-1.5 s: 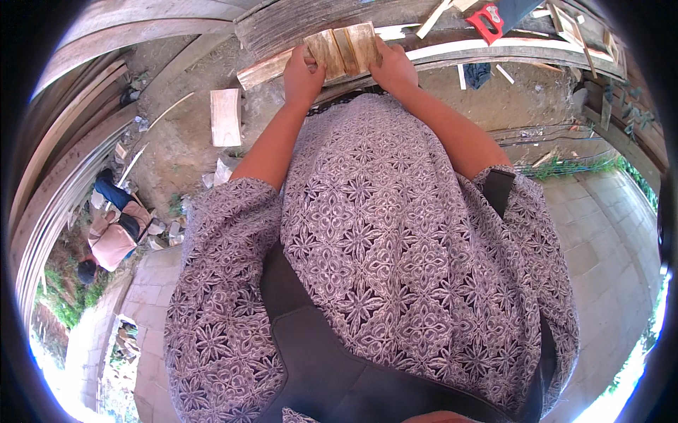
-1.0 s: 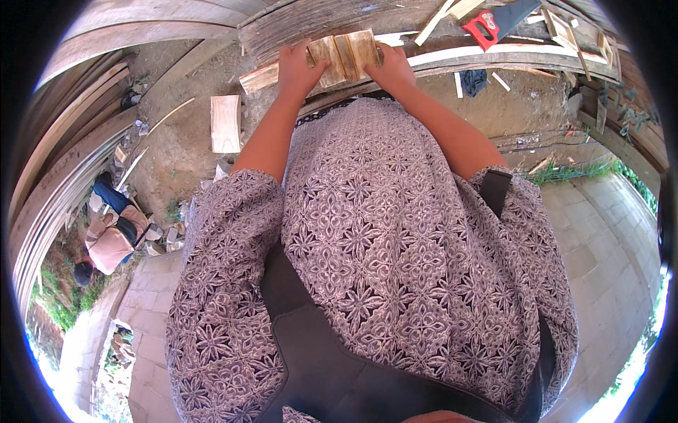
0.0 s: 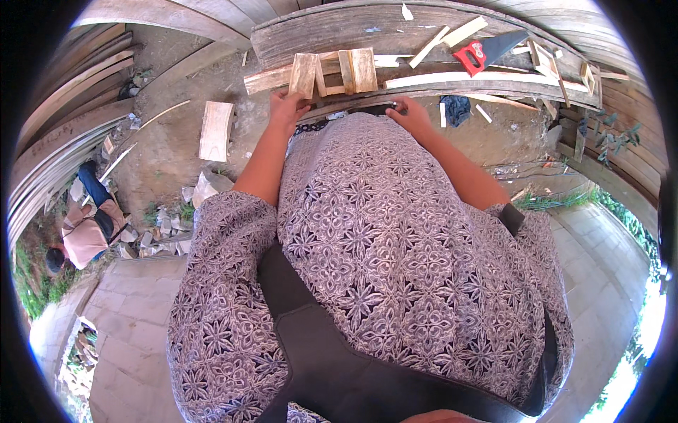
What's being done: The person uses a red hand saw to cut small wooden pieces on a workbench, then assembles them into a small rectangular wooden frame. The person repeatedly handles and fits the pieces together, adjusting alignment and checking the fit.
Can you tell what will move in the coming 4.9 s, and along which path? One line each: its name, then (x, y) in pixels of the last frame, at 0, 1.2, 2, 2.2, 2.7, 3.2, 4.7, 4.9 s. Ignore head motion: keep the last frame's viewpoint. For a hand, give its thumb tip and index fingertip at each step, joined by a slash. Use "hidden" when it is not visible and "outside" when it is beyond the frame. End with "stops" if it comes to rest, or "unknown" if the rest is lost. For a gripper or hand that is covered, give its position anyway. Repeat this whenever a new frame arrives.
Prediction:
small flat wooden board: (303, 75) (295, 125) (304, 113) (304, 108) (303, 107) stops
small flat wooden board: (363, 70) (374, 51) (415, 67) (415, 75) (399, 86) (351, 86) (340, 79) (321, 72)
left hand: (303, 92)/(294, 87) (312, 140)/(298, 134) (317, 116)/(308, 122) (317, 114)/(307, 119) (315, 114)/(306, 116) (315, 111)/(306, 115) (307, 108)/(298, 118) (307, 109)/(298, 118)
right hand: (386, 112)/(391, 101) (363, 50)/(383, 31) (397, 44)/(416, 36) (396, 52)/(411, 44) (356, 78)/(369, 73) (309, 95)/(310, 93) (300, 89)/(302, 85) (291, 74)/(284, 75)

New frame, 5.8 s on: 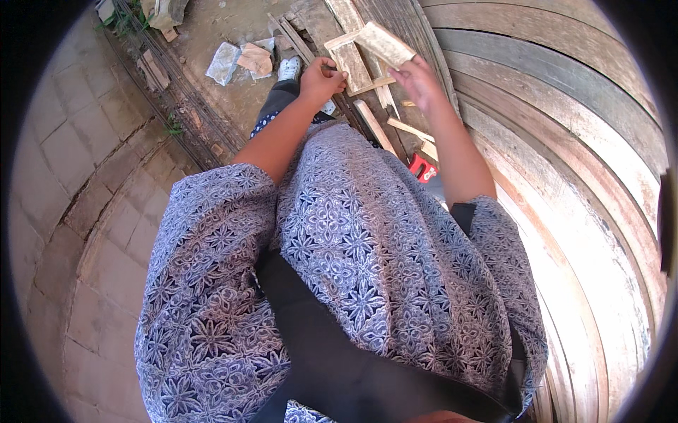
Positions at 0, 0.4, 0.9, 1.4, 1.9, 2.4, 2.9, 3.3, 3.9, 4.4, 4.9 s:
small rectangular wooden frame: (361, 60) (361, 60) (360, 62) (358, 61) (356, 60) (355, 59) (354, 60) (353, 59) (413, 51) (478, 111) (458, 123)
small flat wooden board: (352, 67) (351, 67) (349, 66) (348, 65) (346, 63) (344, 64) (344, 64) (343, 64) (385, 57) (472, 94) (465, 109)
small flat wooden board: (385, 44) (373, 52) (373, 57) (371, 57) (368, 57) (367, 57) (367, 57) (366, 57) (428, 73) (488, 123) (469, 139)
left hand: (347, 74)/(335, 67) (346, 74)/(334, 66) (346, 74)/(333, 66) (345, 73)/(332, 65) (342, 71)/(331, 65) (339, 72)/(331, 65) (340, 73)/(331, 66) (340, 73)/(330, 64) (380, 71)/(387, 41) (449, 78)/(479, 92) (443, 101)/(455, 117)
right hand: (398, 62)/(396, 51) (380, 77)/(392, 64) (375, 81)/(390, 67) (373, 80)/(388, 66) (377, 62)/(383, 52) (377, 63)/(381, 52) (380, 63)/(383, 53) (376, 61)/(384, 52) (431, 87)/(442, 64) (494, 147)/(502, 122) (462, 166)/(486, 147)

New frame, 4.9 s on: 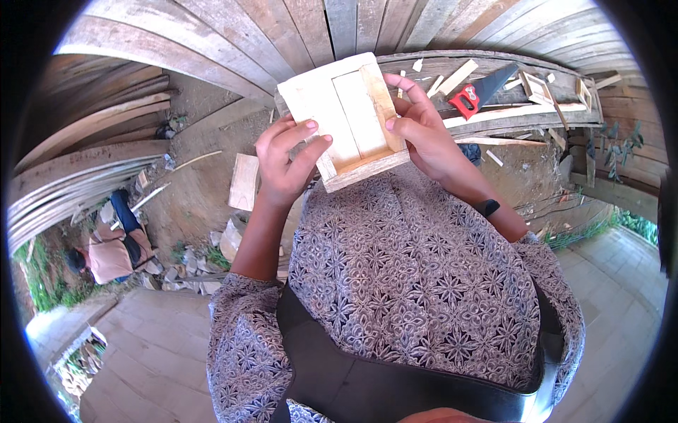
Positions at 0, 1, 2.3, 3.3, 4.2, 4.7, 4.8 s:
small rectangular wooden frame: (344, 122) (439, 128) (360, 123) (347, 129) stops
small flat wooden board: (323, 122) (364, 150) (324, 156) (314, 129) (333, 141) (333, 136) (338, 142)
small flat wooden board: (359, 112) (448, 133) (342, 123) (424, 164) (391, 141) (401, 134) (397, 135)
left hand: (319, 140)/(325, 138) (357, 163)/(343, 145) (323, 134)/(330, 141) (333, 133)/(309, 134) (328, 142)/(327, 139) (323, 132)/(320, 126) (326, 130)/(323, 126)
right hand: (387, 122)/(381, 79) (458, 141)/(467, 128) (345, 139)/(347, 111) (419, 158)/(428, 157) (398, 151)/(402, 136) (405, 117)/(413, 111) (392, 114)/(403, 102)

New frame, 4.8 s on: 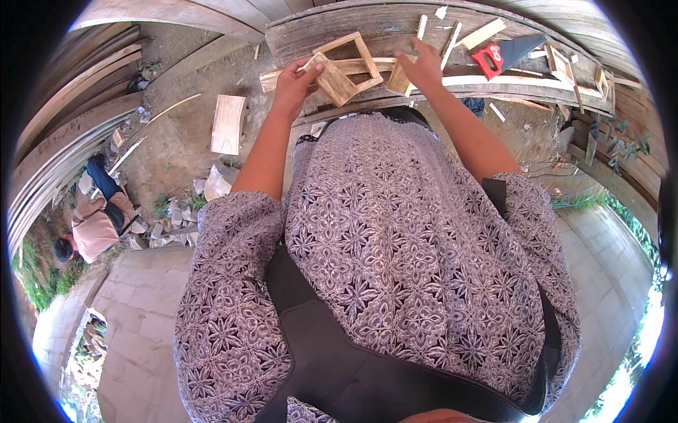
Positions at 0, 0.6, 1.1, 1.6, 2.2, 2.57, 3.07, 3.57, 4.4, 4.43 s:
small rectangular wooden frame: (347, 66) (349, 63) (352, 64) (350, 65) (328, 85) (310, 91) (319, 78) (324, 73) stops
small flat wooden board: (334, 80) (350, 68) (347, 72) (342, 71) (355, 60) (336, 79) (317, 91) stops
small flat wooden board: (400, 76) (360, 88) stops
left hand: (321, 67)/(317, 62) (326, 80)/(319, 77) (343, 89)/(335, 83) (339, 85)/(332, 81) (309, 95)/(301, 85) (291, 104)/(282, 106) (312, 108)/(305, 106) (317, 102)/(309, 98) stops
right hand: (395, 54)/(408, 43) (354, 70)/(356, 68) (351, 71)/(356, 68) (345, 69)/(349, 66) (361, 59)/(359, 50) (341, 78)/(341, 68) (320, 91)/(319, 83) (323, 85)/(320, 76) stops

